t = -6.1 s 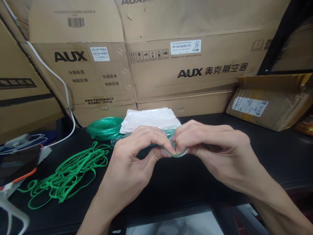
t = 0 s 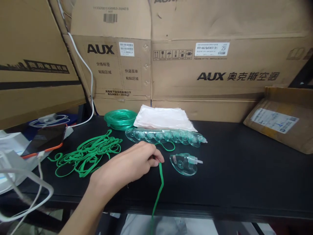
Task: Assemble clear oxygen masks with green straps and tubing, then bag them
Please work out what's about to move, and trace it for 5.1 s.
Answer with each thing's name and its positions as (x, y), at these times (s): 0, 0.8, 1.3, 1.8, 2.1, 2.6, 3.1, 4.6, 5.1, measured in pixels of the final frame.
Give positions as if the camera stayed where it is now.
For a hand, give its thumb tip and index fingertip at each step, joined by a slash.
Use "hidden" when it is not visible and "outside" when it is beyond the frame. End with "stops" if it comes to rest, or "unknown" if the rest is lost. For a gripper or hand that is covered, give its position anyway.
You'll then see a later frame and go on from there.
clear oxygen mask: (185, 164) (185, 164) (185, 164) (185, 164) (186, 162) (193, 138) (191, 139) (183, 151) (184, 152)
green elastic strap: (161, 178) (164, 167) (162, 191) (168, 144) (166, 138) (180, 143) (179, 145) (176, 143) (174, 143)
left hand: (154, 161)/(162, 163) (155, 153)/(159, 152) (173, 177)/(180, 181) (174, 162)/(177, 167) (175, 154)/(177, 160) (179, 143)/(182, 146) (180, 143)/(183, 146) (184, 145)/(185, 145) (188, 150)/(188, 144)

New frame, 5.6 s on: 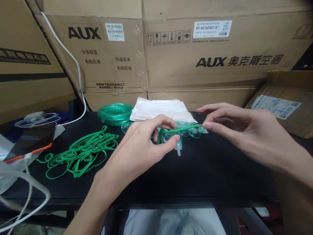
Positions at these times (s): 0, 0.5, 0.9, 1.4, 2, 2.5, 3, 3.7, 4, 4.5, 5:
clear oxygen mask: (172, 137) (187, 134) (193, 142) (209, 146) (210, 149) (209, 139) (209, 140) (209, 140) (210, 140) (199, 142) (192, 139)
green elastic strap: (179, 130) (177, 132) (169, 144) (183, 148) (186, 151) (182, 144) (182, 146) (181, 146) (182, 147) (178, 153) (176, 149)
left hand: (176, 138)/(176, 130) (186, 138)/(180, 131) (165, 126)/(167, 122) (169, 156)/(170, 156) (175, 153)/(170, 159) (184, 136)/(187, 134) (188, 133)/(188, 131) (187, 134)/(187, 133) (185, 134)/(187, 134) (185, 137)/(190, 130) (183, 131)/(185, 127)
right hand: (203, 125)/(207, 131) (194, 137)/(194, 112) (195, 153)/(182, 125) (215, 159)/(196, 129) (215, 163)/(194, 132) (216, 155)/(203, 130) (215, 156)/(204, 132) (213, 151)/(204, 130) (214, 150)/(206, 130) (207, 148)/(197, 133) (189, 131)/(181, 126)

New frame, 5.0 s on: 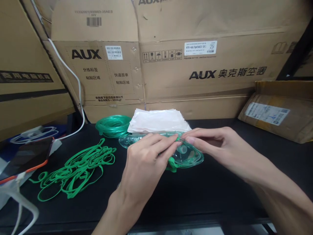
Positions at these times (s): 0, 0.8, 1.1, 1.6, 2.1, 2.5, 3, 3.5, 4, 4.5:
clear oxygen mask: (187, 153) (179, 147) (172, 146) (163, 148) (175, 129) (179, 129) (196, 133) (198, 137) stops
green elastic strap: (172, 164) (169, 148) (172, 145) (175, 142) (159, 126) (171, 139) (166, 154) (179, 161) stops
coil of green tubing: hidden hidden hidden hidden hidden hidden hidden (116, 124) (115, 120) (102, 102)
left hand: (178, 144)/(180, 140) (183, 149)/(181, 145) (174, 147)/(174, 141) (169, 149)/(169, 144) (175, 131)/(166, 128) (181, 133)/(179, 139) (150, 116)/(148, 130) (117, 126)/(115, 125) (120, 118)/(116, 122) (101, 93)/(98, 100)
right hand: (184, 145)/(176, 140) (188, 142)/(184, 148) (201, 132)/(198, 139) (217, 125)/(214, 130) (170, 139)/(171, 130) (177, 142)/(177, 122) (186, 138)/(185, 124) (184, 143)/(181, 129) (184, 144)/(182, 130) (187, 146)/(183, 130)

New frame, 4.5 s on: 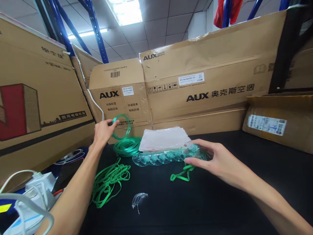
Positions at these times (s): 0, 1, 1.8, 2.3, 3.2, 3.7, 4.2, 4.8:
clear oxygen mask: (196, 153) (252, 192) (220, 199) (218, 192) hidden hidden hidden (207, 175)
green elastic strap: (182, 174) (243, 216) (221, 224) (214, 214) hidden hidden hidden (207, 194)
coil of green tubing: (121, 127) (188, 187) (187, 185) (185, 182) (186, 188) (186, 184) (186, 187) (186, 188)
left hand: (120, 121)/(117, 125) (169, 195)/(180, 183) (183, 203)/(190, 198) (188, 198)/(192, 197) (190, 172)/(194, 174) (191, 174)/(195, 174) (191, 173)/(194, 174) (186, 170)/(190, 174)
right hand: (186, 160)/(182, 147) (238, 209)/(225, 190) (208, 210)/(205, 200) (204, 199)/(209, 200) unknown

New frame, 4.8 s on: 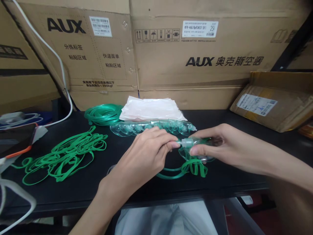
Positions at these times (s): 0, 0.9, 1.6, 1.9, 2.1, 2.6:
clear oxygen mask: (198, 148) (194, 142) (189, 150) (194, 147) (193, 146) (192, 143)
green elastic strap: (195, 166) hidden (187, 166) (192, 164) (189, 163) (186, 160)
left hand: (174, 142)/(178, 147) (171, 144)/(177, 153) (167, 141)/(174, 151) (173, 142)/(177, 144) (172, 141)/(176, 143) (168, 143)/(172, 153)
right hand: (187, 153)/(188, 153) (183, 154)/(176, 136) (180, 150)/(185, 159) (183, 146)/(189, 154) (182, 147)/(188, 153) (180, 151)/(176, 137)

